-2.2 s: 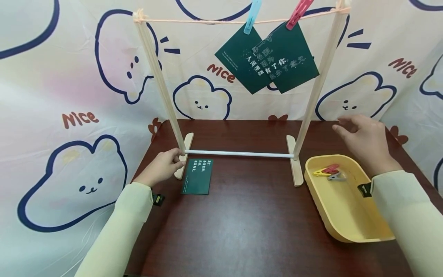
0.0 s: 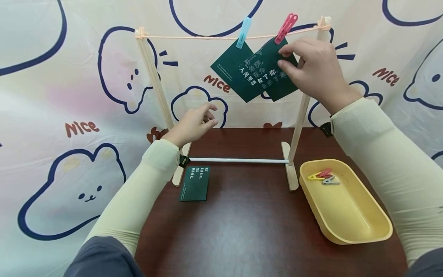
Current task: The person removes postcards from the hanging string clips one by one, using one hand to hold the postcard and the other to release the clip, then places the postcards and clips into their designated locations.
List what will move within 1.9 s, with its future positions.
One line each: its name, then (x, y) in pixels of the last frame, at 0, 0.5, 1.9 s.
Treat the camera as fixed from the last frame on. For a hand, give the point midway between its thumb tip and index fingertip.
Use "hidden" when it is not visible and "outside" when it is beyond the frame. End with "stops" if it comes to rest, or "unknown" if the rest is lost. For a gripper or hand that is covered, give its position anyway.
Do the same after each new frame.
left hand: (213, 116) (222, 104) (229, 89)
right hand: (275, 56) (266, 36) (243, 20)

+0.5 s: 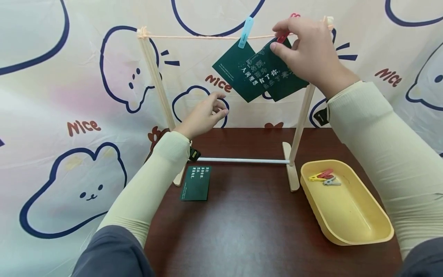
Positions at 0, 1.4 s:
left hand: (223, 104) (230, 88)
right hand: (269, 36) (245, 20)

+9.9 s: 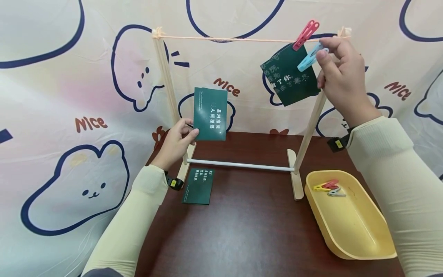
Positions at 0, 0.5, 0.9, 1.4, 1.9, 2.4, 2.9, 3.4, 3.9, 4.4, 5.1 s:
green postcard with two lines of white text: (210, 114) (204, 119) (202, 124) (197, 129) (194, 140) (190, 147) (189, 153) (188, 162) (193, 171) (194, 175) (198, 182)
light blue clothespin: (311, 58) (317, 65) (323, 78) (329, 88) (333, 104) (342, 128) (344, 140) (345, 151) (343, 159) (341, 166) (328, 184)
left hand: (193, 128) (187, 133) (185, 137) (181, 141) (178, 152) (175, 159) (174, 164) (172, 172) (177, 179) (178, 182) (179, 188)
right hand: (314, 45) (319, 54) (326, 67) (332, 79) (335, 97) (344, 122) (348, 135) (348, 144) (346, 153) (342, 159) (323, 177)

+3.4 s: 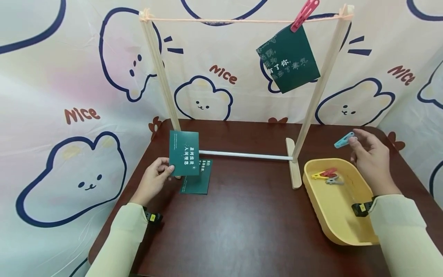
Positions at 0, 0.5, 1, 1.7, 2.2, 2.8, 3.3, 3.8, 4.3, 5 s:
green postcard with two lines of white text: (184, 153) (190, 161) (192, 166) (196, 173) (197, 173) (197, 175) (196, 178) (198, 176) (198, 180) (198, 180)
light blue clothespin: (344, 140) (343, 149) (341, 155) (326, 174) (325, 178) (316, 183) stops
left hand: (169, 164) (173, 170) (175, 174) (177, 179) (177, 182) (176, 183) (174, 184) (175, 181) (174, 175) (183, 151)
right hand: (348, 133) (346, 142) (341, 149) (322, 166) (319, 171) (317, 175) (317, 175) (317, 175) (317, 173) (316, 149)

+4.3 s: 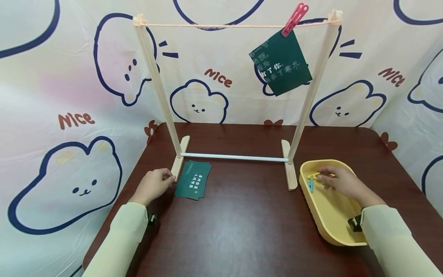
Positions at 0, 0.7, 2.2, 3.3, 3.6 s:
left hand: (170, 179) (179, 154) (220, 107) (250, 101) (254, 99)
right hand: (312, 174) (310, 151) (303, 75) (295, 41) (296, 31)

